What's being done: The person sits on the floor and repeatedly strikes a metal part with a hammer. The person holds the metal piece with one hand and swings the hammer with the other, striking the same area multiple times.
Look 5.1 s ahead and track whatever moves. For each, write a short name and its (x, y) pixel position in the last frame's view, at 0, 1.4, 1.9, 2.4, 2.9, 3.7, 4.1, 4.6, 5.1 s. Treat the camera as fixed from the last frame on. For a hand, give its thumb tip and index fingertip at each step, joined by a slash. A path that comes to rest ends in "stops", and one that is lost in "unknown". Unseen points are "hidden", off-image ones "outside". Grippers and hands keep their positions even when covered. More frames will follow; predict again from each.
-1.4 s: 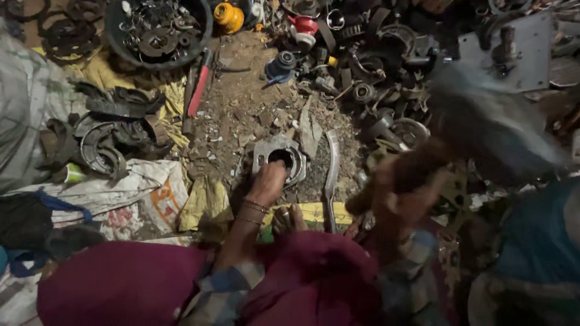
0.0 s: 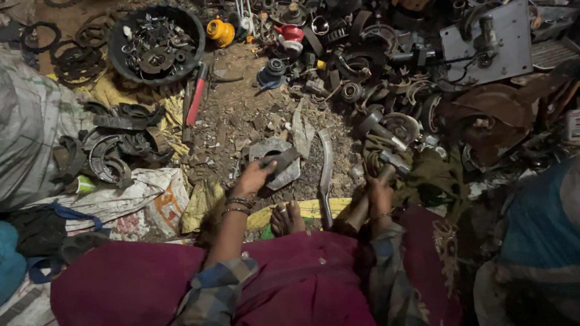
wooden-handled hammer: (381, 181) (383, 178) (379, 176) (380, 176) (351, 159) (346, 162) (335, 151) (327, 171) (399, 192)
curved metal brake shoe: (279, 161) (272, 149) (277, 154) (273, 165) stops
left hand: (276, 163)/(278, 160) (283, 153)/(273, 135) (294, 169)/(279, 143) (281, 177)/(285, 168) (280, 185)/(283, 176) (279, 185)/(281, 175) (284, 188)/(283, 179) (280, 181)/(281, 177) (282, 175)/(283, 165)
right hand: (371, 178)/(372, 184) (376, 179)/(377, 183) (383, 173)/(376, 174) (381, 171)/(378, 170) (342, 177)/(357, 161) (326, 180)/(339, 166) (333, 180)/(346, 161) (323, 193)/(332, 180) (394, 179)/(406, 182)

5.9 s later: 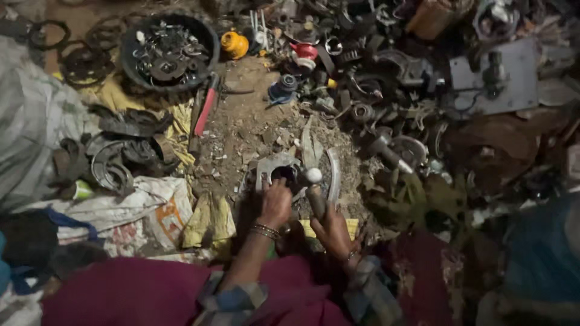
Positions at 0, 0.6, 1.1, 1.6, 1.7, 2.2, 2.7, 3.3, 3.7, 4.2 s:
wooden-handled hammer: (315, 196) (329, 182) (404, 183) (406, 196) (400, 197) stops
curved metal brake shoe: (279, 180) (277, 171) (293, 174) (293, 170) (292, 168) (292, 163) (293, 170) (290, 170) (287, 169) (292, 172)
long curved metal blade: (333, 186) (333, 186) (333, 186) (333, 186) (333, 186) (338, 185) (346, 184) (353, 163) (371, 160) (378, 153)
left hand: (283, 195)/(286, 188) (283, 192)/(285, 185) (287, 185)/(288, 171) (283, 179)/(285, 159) (282, 178)/(284, 160) (288, 175)/(283, 162) (291, 180)/(284, 163) (287, 183)/(283, 171) (284, 179)/(282, 167) (283, 176)/(282, 174)
right hand: (311, 206)/(321, 182) (323, 200)/(335, 181) (394, 176)/(394, 177) (398, 201)/(404, 208) (396, 211)/(397, 214) (326, 213)/(341, 208) (340, 198)/(337, 200) (326, 206)/(336, 194) (361, 200)/(366, 195) (341, 205)/(350, 197)

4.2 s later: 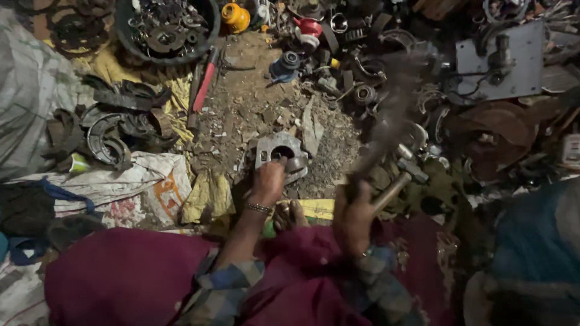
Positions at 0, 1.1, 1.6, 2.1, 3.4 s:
curved metal brake shoe: (291, 164) (288, 165) (288, 165) (289, 165) (287, 177)
long curved metal blade: (379, 145) (461, 208) (465, 210) (473, 198) (317, 174)
right hand: (340, 196)/(349, 189) (339, 201)/(345, 194) (334, 204)/(342, 196) (337, 195)/(352, 184) (327, 214)/(341, 206)

